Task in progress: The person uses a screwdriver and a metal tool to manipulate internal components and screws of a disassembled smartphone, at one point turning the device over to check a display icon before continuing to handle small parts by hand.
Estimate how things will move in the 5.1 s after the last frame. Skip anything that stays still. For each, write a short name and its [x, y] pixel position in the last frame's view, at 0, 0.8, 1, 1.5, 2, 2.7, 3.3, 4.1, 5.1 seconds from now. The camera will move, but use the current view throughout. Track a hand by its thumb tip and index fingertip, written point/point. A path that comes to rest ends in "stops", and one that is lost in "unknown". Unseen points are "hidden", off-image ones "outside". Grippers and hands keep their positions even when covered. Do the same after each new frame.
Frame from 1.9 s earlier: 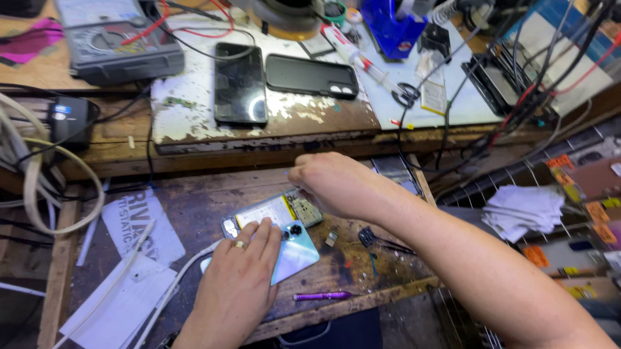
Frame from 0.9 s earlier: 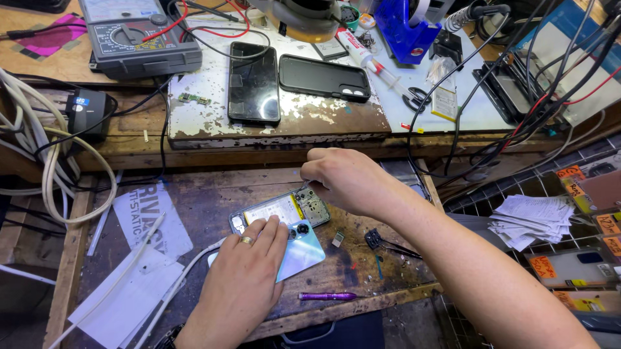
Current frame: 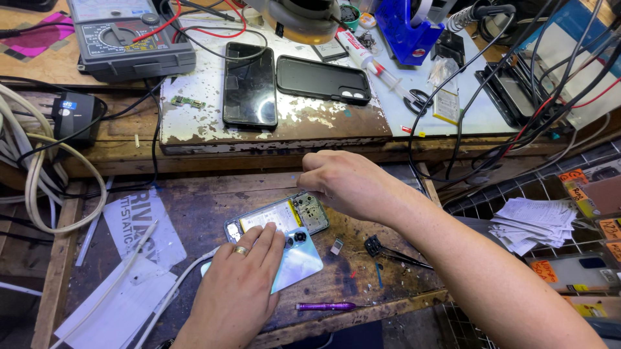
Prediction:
silver precision screwdriver: hidden hidden hidden [351, 212] [345, 217] hidden hidden [347, 233] hidden
left hand: [275, 293]/[279, 230] [272, 291]/[280, 233] [271, 277]/[278, 235] [270, 289]/[281, 231] [271, 289]/[281, 231] [272, 290]/[280, 232] [272, 284]/[281, 230] [270, 291]/[277, 236] [272, 284]/[277, 236]
right hand: [315, 193]/[314, 190] [297, 191]/[307, 186] [298, 196]/[307, 191] [354, 220]/[354, 209] [352, 226]/[358, 219] [342, 219]/[353, 217] [339, 215]/[338, 208] [354, 241]/[358, 230] [346, 228]/[347, 223]

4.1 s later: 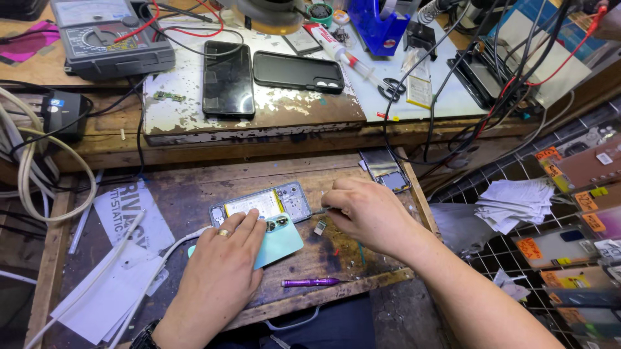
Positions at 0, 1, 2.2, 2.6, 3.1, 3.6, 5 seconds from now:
right hand: [332, 217]/[334, 207] [324, 206]/[325, 202] [307, 214]/[311, 211] [304, 212]/[312, 206] [301, 204]/[301, 199] [301, 197]/[302, 193] [293, 192]/[298, 188]

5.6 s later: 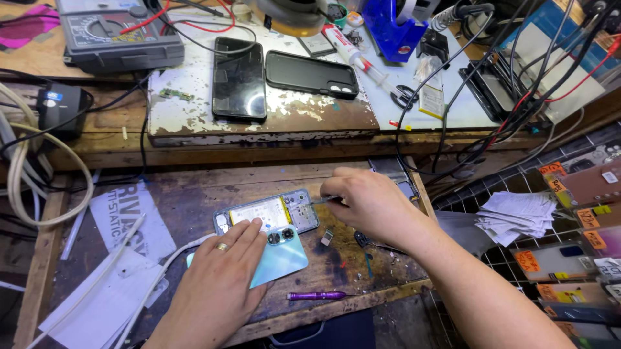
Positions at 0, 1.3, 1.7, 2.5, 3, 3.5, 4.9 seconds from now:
teal phone back cover: [260, 260] [258, 268] [211, 272] [175, 200] [178, 204] [165, 205] [165, 205]
silver precision screwdriver: [328, 200] [428, 198] [472, 204] [438, 191] [409, 187] [404, 188] [359, 242]
left hand: [266, 282]/[264, 229] [235, 300]/[246, 258] [210, 305]/[195, 245] [180, 234]/[173, 200] [203, 256]/[192, 219] [260, 253]/[256, 233] [302, 265]/[308, 268]
right hand: [329, 207]/[329, 196] [430, 199]/[424, 188] [453, 202]/[449, 192] [437, 197]/[436, 188] [420, 193]/[417, 188] [387, 192]/[390, 194] [354, 243]/[379, 203]

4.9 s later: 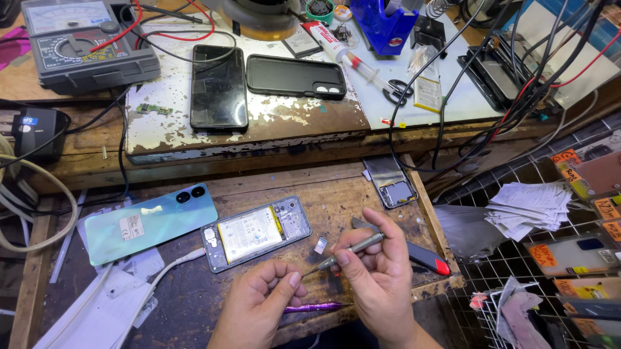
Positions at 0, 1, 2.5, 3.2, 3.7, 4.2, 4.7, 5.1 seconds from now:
silver precision screwdriver: [347, 252] [342, 242] [309, 192] [306, 196] [308, 196] [308, 196] [300, 193] hidden
left hand: [294, 277]/[302, 279] [291, 267]/[293, 268] [273, 221]/[291, 206] [273, 222]/[289, 208] [269, 217]/[280, 206] [280, 235]/[277, 203] [278, 250]/[270, 199] [277, 252]/[268, 203]
right hand: [342, 254]/[367, 210] [338, 251]/[350, 212] [304, 196]/[316, 169] [299, 202]/[308, 182] [300, 202]/[311, 180] [301, 202]/[312, 181] [297, 201]/[302, 184] [289, 203]/[305, 194]

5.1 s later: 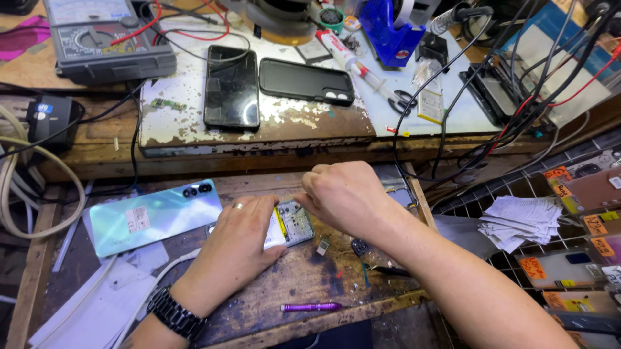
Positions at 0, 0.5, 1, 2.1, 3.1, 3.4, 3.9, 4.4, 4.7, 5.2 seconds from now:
clump of small screws and metal parts: [351, 44] [351, 44] [351, 44] [351, 44] [351, 44] [351, 44] [351, 44] [348, 32] [372, 7] [319, 159]
left hand: [284, 251]/[277, 202] [283, 250]/[276, 205] [285, 252]/[280, 204] [286, 253]/[280, 210] [275, 259]/[273, 209] [271, 259]/[272, 208] [275, 263]/[276, 209] [277, 263]/[274, 212] [274, 265]/[276, 211] [284, 207]/[276, 183]
right hand: [299, 203]/[314, 195] [301, 201]/[314, 196] [305, 205]/[314, 198] [315, 211]/[320, 206] [422, 306]/[412, 290] [439, 258]/[420, 243] [373, 38]/[367, 25] [353, 33]/[355, 24] [376, 8]/[377, 7] [334, 157]/[332, 151]

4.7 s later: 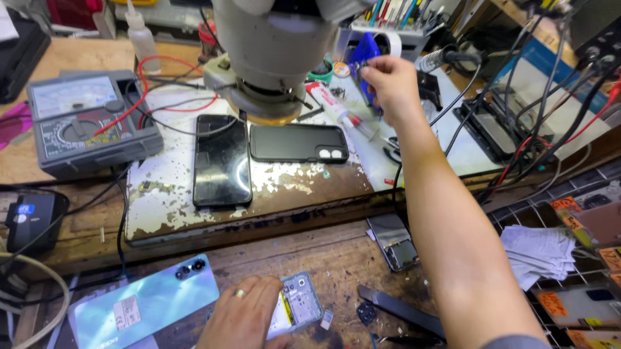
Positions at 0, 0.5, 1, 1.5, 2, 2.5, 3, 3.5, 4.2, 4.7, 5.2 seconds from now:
silver precision screwdriver: hidden hidden [346, 273] [365, 261] [366, 253] [362, 269] [343, 259] [339, 265] [341, 258] stops
clump of small screws and metal parts: [361, 70] [321, 229] [320, 234] [345, 215] [350, 214] [341, 228] [320, 243] [312, 243] stops
left hand: [282, 340]/[280, 279] [289, 291]/[279, 263] [315, 230]/[319, 232] [314, 180]/[315, 183] [300, 184]/[291, 193] [330, 229]/[330, 219] [313, 251]/[314, 245] [301, 248]/[309, 246] [301, 250]/[309, 242] stops
right hand: [365, 70]/[366, 68] [336, 227]/[334, 220] [333, 232]/[330, 227] [363, 216]/[356, 208] [368, 212]/[361, 207] [354, 228]/[350, 219] [332, 243]/[326, 238] [322, 246]/[318, 237] [321, 247]/[321, 240] stops

